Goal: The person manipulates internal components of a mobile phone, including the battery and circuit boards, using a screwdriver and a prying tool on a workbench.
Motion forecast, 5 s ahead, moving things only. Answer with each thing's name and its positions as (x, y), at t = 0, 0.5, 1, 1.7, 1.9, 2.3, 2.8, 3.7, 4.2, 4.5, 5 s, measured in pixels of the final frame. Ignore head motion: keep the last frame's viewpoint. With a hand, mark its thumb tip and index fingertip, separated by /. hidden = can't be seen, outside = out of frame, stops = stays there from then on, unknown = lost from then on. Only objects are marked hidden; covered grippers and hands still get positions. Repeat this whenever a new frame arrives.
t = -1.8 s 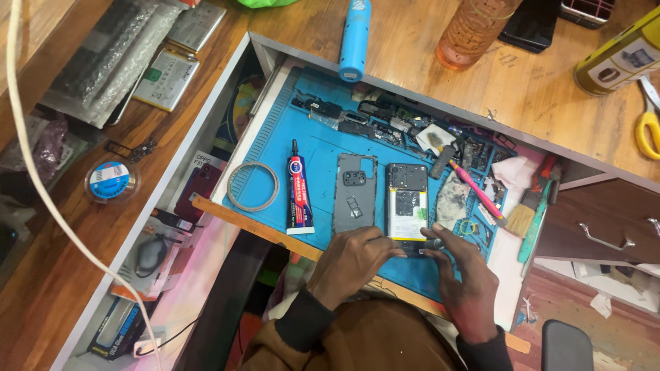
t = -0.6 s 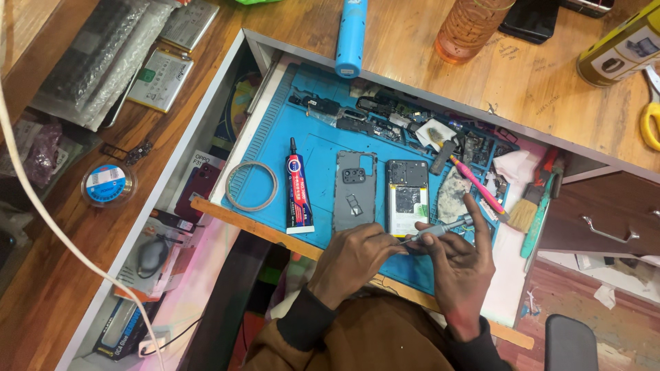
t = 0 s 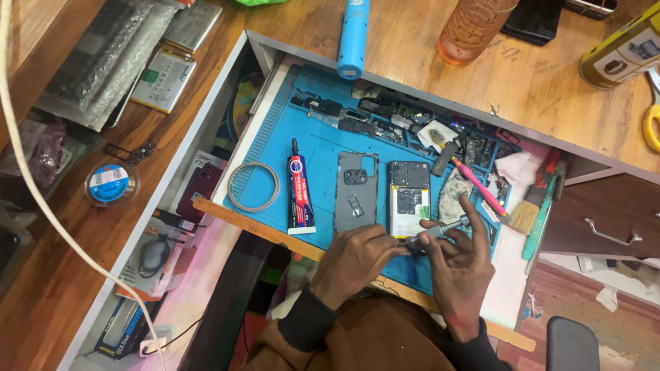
gray precision screwdriver: (435, 232) (437, 230) (464, 233) (458, 234) (458, 235) (457, 235) (457, 235) (457, 235) (455, 236) (432, 247) (437, 247)
right hand: (424, 236)/(464, 198) (425, 235)/(464, 199) (451, 236)/(492, 203) (445, 241)/(484, 205) (444, 241)/(485, 205) (445, 240)/(485, 205) (445, 241)/(486, 205) (444, 240)/(487, 205) (443, 241)/(482, 206) (435, 255)/(439, 227) (441, 259)/(441, 234)

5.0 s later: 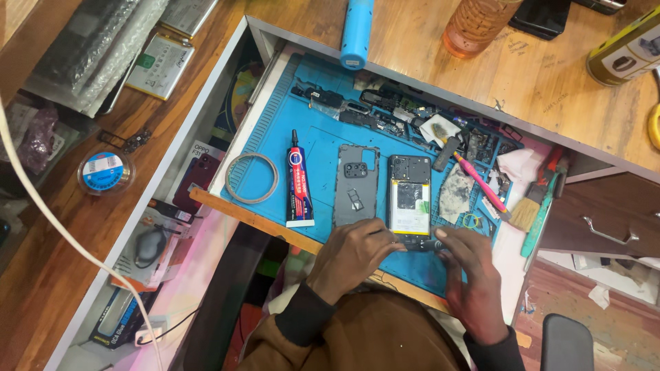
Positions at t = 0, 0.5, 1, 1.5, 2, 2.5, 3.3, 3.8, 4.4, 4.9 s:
gray precision screwdriver: (437, 243) (434, 242) (437, 239) (434, 241) (437, 232) (436, 232) (453, 236) stops
right hand: (441, 255)/(442, 231) (443, 250)/(432, 228) (442, 251)/(438, 230) (447, 251)/(439, 230) (435, 236)/(475, 198) (432, 235)/(468, 199) (449, 239)/(489, 203) (449, 243)/(485, 208) (443, 243)/(478, 209) (446, 233)/(480, 206)

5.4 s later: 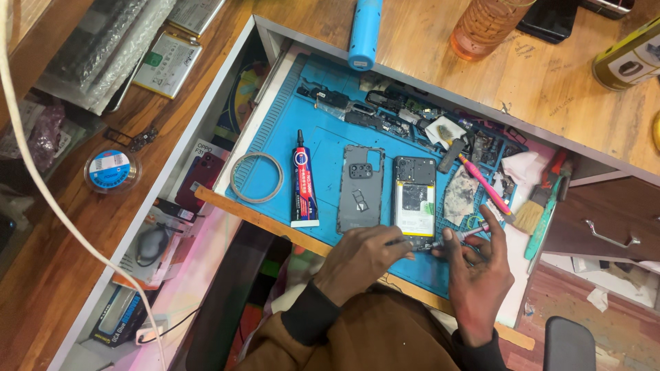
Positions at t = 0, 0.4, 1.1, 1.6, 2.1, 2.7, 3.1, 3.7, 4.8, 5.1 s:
gray precision screwdriver: (458, 237) (459, 238) (458, 237) (458, 237) (441, 244) (437, 252) (429, 250) (436, 249) (445, 239) (442, 238)
right hand: (448, 234)/(485, 208) (449, 235)/(487, 209) (449, 237)/(488, 208) (449, 237)/(487, 207) (436, 247)/(455, 220) (435, 263)/(444, 239) (432, 263)/(435, 240) (437, 262)/(440, 238) (434, 246)/(474, 209) (432, 247)/(472, 209)

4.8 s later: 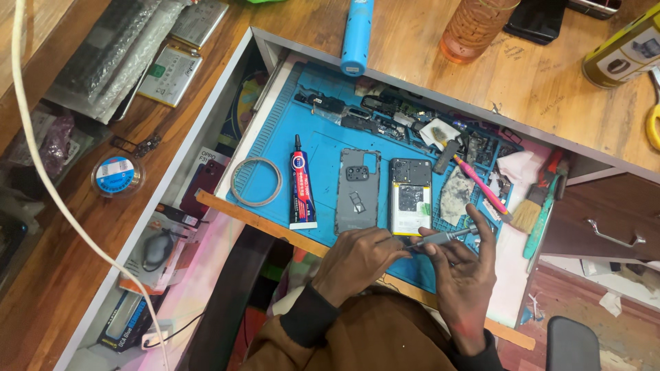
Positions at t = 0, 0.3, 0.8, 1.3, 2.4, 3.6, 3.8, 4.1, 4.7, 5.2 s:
gray precision screwdriver: (440, 237) (437, 236) (479, 240) (468, 239) (465, 239) (458, 241) (447, 242) stops
right hand: (430, 245)/(469, 208) (428, 245)/(467, 207) (466, 246)/(512, 214) (456, 246)/(497, 209) (453, 247)/(494, 210) (453, 251)/(479, 216) (445, 257)/(456, 226) (443, 258)/(453, 228) (447, 257)/(452, 225) (446, 257)/(458, 225)

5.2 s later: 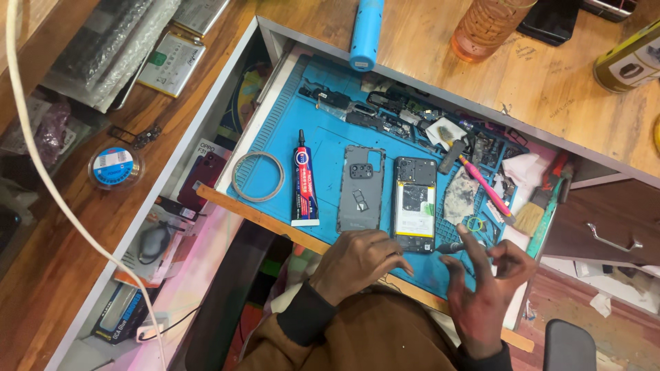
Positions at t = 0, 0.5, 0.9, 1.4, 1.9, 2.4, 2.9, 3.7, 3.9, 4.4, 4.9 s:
gray precision screwdriver: (452, 247) (448, 247) (466, 241) (441, 222) (437, 217) (470, 225) (443, 233) (450, 235) (449, 235) (448, 234) (422, 246)
left hand: (404, 264)/(399, 260) (388, 219)/(397, 209) (393, 220)/(402, 197) (389, 225)/(402, 196) (389, 224)/(401, 196) (385, 216)/(379, 211) (387, 224)/(386, 222) (382, 222)/(382, 212) (389, 229)/(387, 223) (398, 252)/(397, 244) (398, 252)/(393, 247)
right hand: (450, 259)/(464, 228) (456, 258)/(456, 227) (452, 249)/(492, 214) (426, 231)/(475, 195) (422, 224)/(467, 188) (459, 227)/(495, 201) (435, 237)/(467, 206) (438, 240)/(474, 205) (438, 239)/(474, 205) (436, 238)/(474, 203) (424, 254)/(429, 228)

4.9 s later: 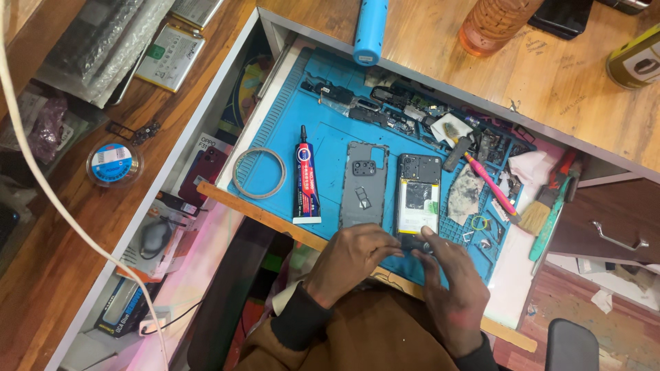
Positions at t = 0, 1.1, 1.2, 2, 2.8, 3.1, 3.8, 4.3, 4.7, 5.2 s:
gray precision screwdriver: (425, 246) (426, 249) (432, 247) (432, 241) (442, 232) (437, 232) (437, 230) (431, 230) stops
left hand: (400, 252)/(395, 246) (394, 240)/(398, 222) (391, 243)/(397, 228) (395, 246)/(401, 213) (395, 250)/(407, 214) (397, 251)/(407, 218) (388, 233)/(393, 206) (384, 233)/(393, 211) (384, 233)/(392, 216) (386, 235)/(392, 220)
right hand: (426, 253)/(432, 228) (432, 262)/(422, 240) (428, 260)/(422, 239) (425, 250)/(445, 217) (432, 238)/(472, 201) (428, 238)/(466, 200) (429, 238)/(464, 200) (423, 239)/(457, 201) (425, 240)/(460, 201) (422, 240)/(453, 203)

